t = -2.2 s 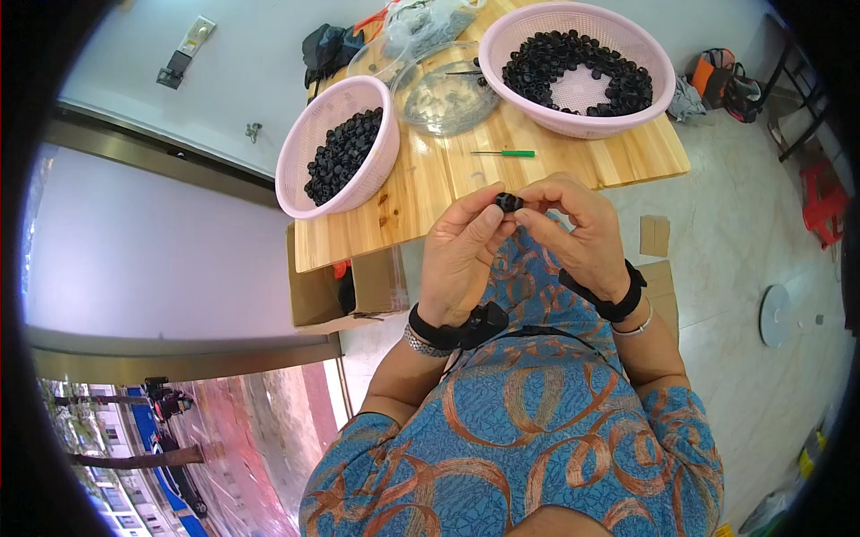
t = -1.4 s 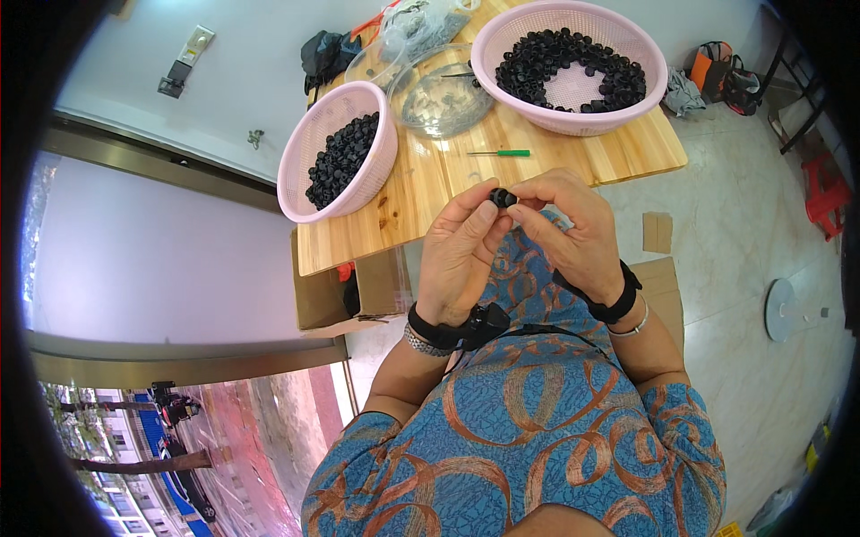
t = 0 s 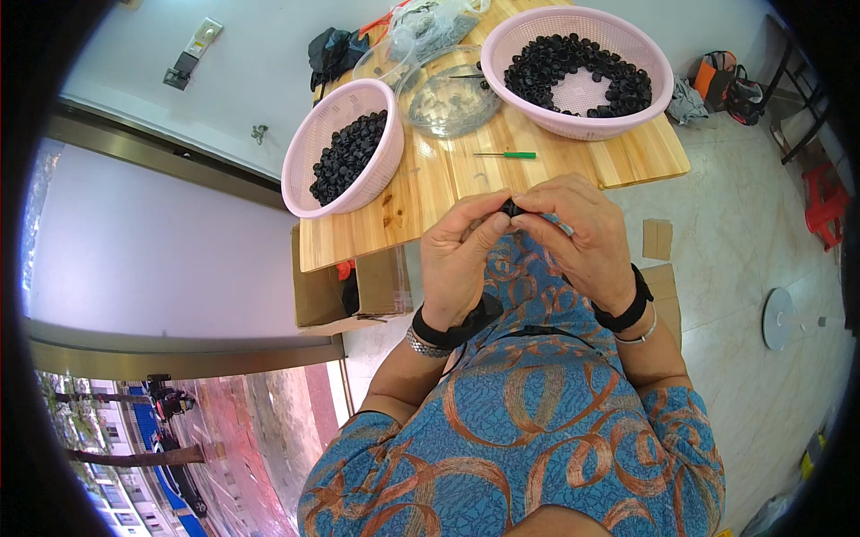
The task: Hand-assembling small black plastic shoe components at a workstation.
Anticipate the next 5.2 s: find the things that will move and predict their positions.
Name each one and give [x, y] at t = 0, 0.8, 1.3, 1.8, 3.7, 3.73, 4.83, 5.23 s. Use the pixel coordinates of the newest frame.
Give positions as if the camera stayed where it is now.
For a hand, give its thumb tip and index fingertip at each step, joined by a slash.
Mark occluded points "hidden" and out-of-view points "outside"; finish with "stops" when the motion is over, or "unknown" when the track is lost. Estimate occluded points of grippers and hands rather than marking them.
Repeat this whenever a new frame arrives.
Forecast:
black plastic dial assembly: [511, 208] [513, 226] [488, 202] [321, 154] hidden hidden hidden hidden
small round black plastic cap: hidden hidden hidden hidden [380, 211] [382, 218] [416, 189] [448, 183]
tiny metal spring: hidden hidden hidden hidden hidden hidden [426, 135] [456, 170]
left hand: [500, 222]/[501, 194] [492, 231]/[505, 210] [469, 208]/[479, 187] [318, 160]/[317, 144] [369, 215]/[379, 202] [371, 222]/[382, 209] [408, 202]/[412, 184] [438, 197]/[439, 178]
right hand: [526, 223]/[531, 203] [519, 243]/[530, 219] [499, 225]/[500, 198] [513, 201]/[515, 183] [457, 108]/[457, 104] [459, 108]/[458, 104] [434, 128]/[427, 127] [467, 161]/[456, 160]

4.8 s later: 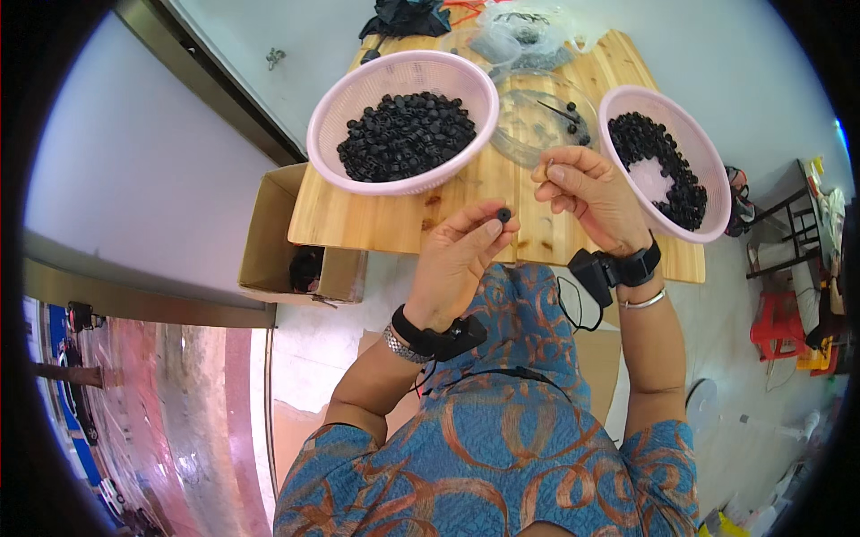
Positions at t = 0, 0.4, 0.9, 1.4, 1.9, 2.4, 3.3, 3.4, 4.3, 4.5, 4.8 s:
small round black plastic cap: [504, 215] [551, 229] [581, 249] [609, 249] [661, 248] [694, 257] [697, 274] [695, 273] [688, 273] [691, 276] [703, 286]
tiny metal spring: [542, 165] [566, 220] [587, 233] [607, 246] [660, 246] [694, 256] [697, 273] [696, 272] [687, 271] [692, 274] [703, 283]
left hand: [491, 225]/[499, 206] [538, 240]/[543, 219] [565, 256]/[572, 237] [590, 248]/[597, 240] [647, 245]/[653, 238] [686, 256]/[688, 252] [688, 273]/[690, 264] [690, 276]/[691, 262] [679, 268]/[680, 266] [683, 268]/[685, 264] [681, 171]/[678, 166]
right hand: [558, 165]/[542, 155] [584, 219]/[568, 210] [599, 253]/[593, 243] [614, 268]/[618, 241] [655, 263]/[669, 241] [689, 267]/[695, 249] [697, 280]/[690, 261] [697, 279]/[690, 259] [683, 282]/[689, 263] [686, 284]/[692, 268] [696, 293]/[705, 278]

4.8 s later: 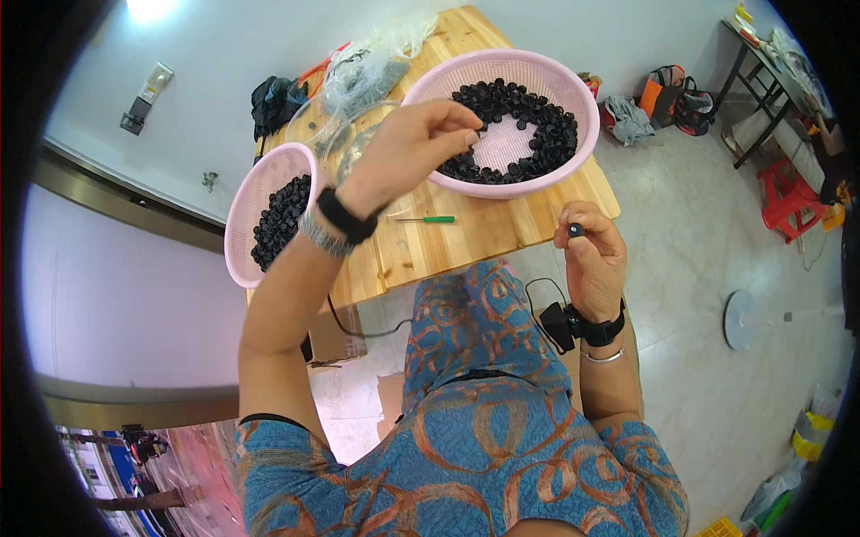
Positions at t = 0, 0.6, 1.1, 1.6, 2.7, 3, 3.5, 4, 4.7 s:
small round black plastic cap: [575, 231] [582, 237] [587, 217] [529, 233] [468, 268] [476, 269] [473, 274] [464, 282] [468, 306]
black plastic housing: hidden hidden hidden [512, 232] [460, 257] [465, 265] [463, 269] [457, 278] [466, 306]
tiny metal spring: [574, 228] [579, 236] [585, 215] [523, 232] hidden hidden hidden hidden hidden
left hand: [469, 129]/[476, 123] [518, 129]/[524, 122] [549, 139]/[558, 122] [505, 250]/[516, 212] [445, 271]/[455, 239] [455, 276]/[461, 244] [449, 276]/[459, 248] [441, 282]/[454, 256] [447, 302]/[456, 284]
right hand: [569, 244]/[573, 222] [579, 248]/[582, 230] [585, 230]/[589, 207] [530, 249]/[536, 222] [474, 279]/[481, 261] [481, 283]/[485, 264] [477, 289]/[488, 273] [472, 298]/[481, 284] [463, 332]/[481, 300]

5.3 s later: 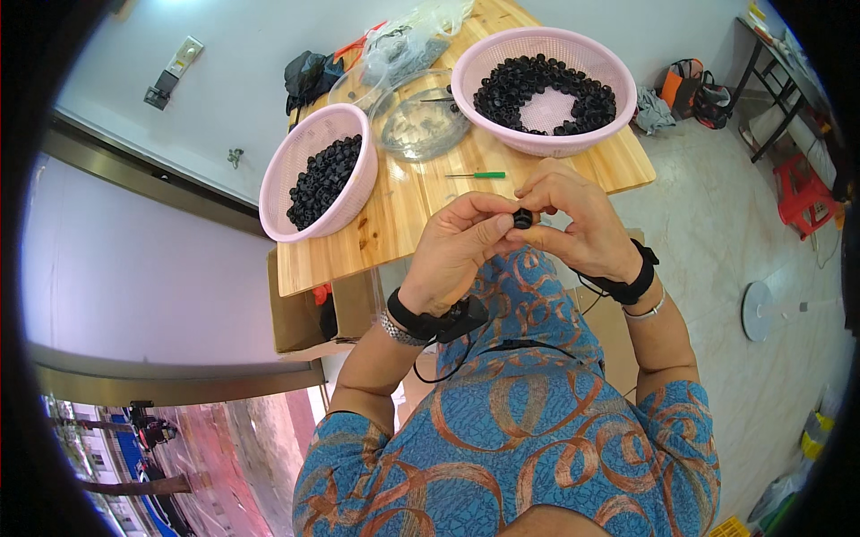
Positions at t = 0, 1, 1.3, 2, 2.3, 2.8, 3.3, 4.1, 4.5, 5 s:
small round black plastic cap: [523, 219] [484, 207] [483, 210] [484, 210] [488, 208] [477, 230] [473, 229] [471, 235] [463, 234] [453, 233]
black plastic housing: [521, 219] [481, 206] [480, 209] [482, 210] [486, 208] [475, 230] [470, 229] [470, 235] [460, 235] [448, 234]
left hand: [499, 218]/[509, 206] [472, 213]/[494, 194] [472, 215]/[492, 197] [454, 204]/[483, 202] [462, 205]/[483, 199] [468, 238]/[470, 219] [462, 236]/[467, 221] [445, 224]/[473, 227] [437, 225]/[470, 245] [414, 218]/[445, 230]
right hand: [522, 238]/[539, 215] [499, 220]/[498, 199] [494, 227]/[496, 204] [487, 230]/[489, 190] [494, 222]/[485, 195] [488, 246]/[481, 219] [479, 247]/[483, 224] [456, 251]/[488, 235] [449, 254]/[474, 242] [436, 227]/[444, 220]

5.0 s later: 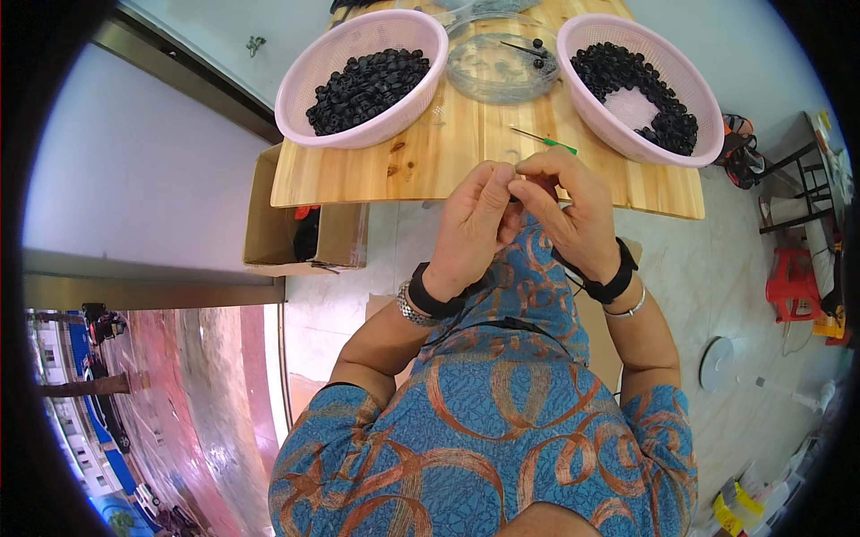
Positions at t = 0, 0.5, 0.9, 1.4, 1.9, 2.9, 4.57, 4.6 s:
small round black plastic cap: [535, 199] [523, 193] [545, 187] [552, 196] [578, 186] [569, 187] [517, 199] [518, 198]
black plastic housing: [529, 198] [515, 192] [519, 187] [524, 196] [521, 186] [530, 188] [510, 194] [510, 193]
tiny metal spring: hidden hidden [542, 187] [551, 196] [578, 186] [565, 185] hidden hidden
left hand: [494, 166]/[521, 191] [494, 172]/[510, 177] [512, 190]/[519, 176] [533, 204]/[533, 181] [518, 199]/[516, 177] [527, 204]/[526, 172] [491, 197]/[504, 177] [493, 198]/[505, 177]
right hand: [517, 186]/[525, 181] [528, 211]/[532, 185] [548, 204]/[549, 175] [565, 206]/[556, 180] [592, 195]/[579, 169] [572, 203]/[570, 171] [532, 218]/[545, 199] [534, 218]/[546, 200]

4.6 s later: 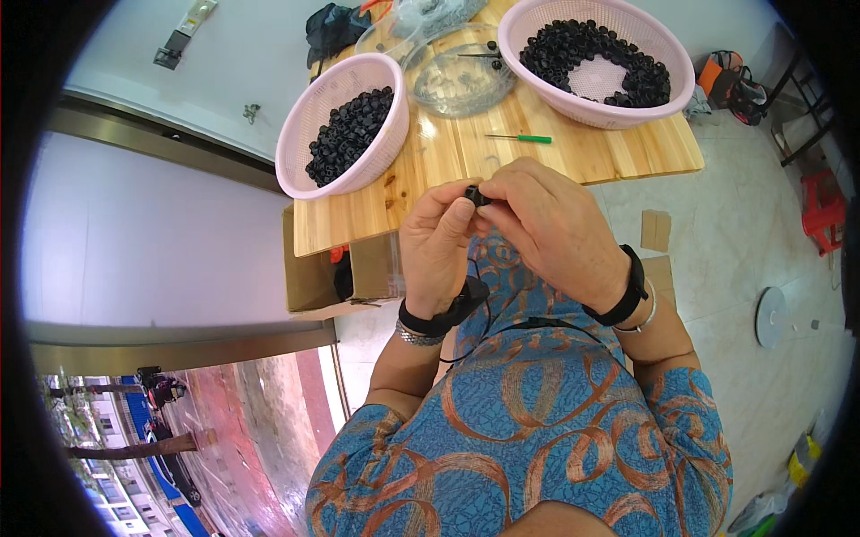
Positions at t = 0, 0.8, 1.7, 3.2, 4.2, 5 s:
small round black plastic cap: [481, 199] [483, 199] [488, 217] [449, 189] [437, 168] [469, 198]
black plastic housing: [473, 196] [479, 197] [486, 218] [448, 190] [437, 168] [467, 199]
left hand: [461, 204]/[471, 182] [471, 208]/[479, 186] [467, 215]/[497, 200] [446, 200]/[466, 185] [413, 175]/[449, 157] [452, 211]/[461, 183]
right hand: [497, 214]/[502, 194] [500, 211]/[502, 199] [491, 234]/[489, 206] [457, 202]/[441, 170] [458, 183]/[463, 148] [462, 214]/[480, 195]

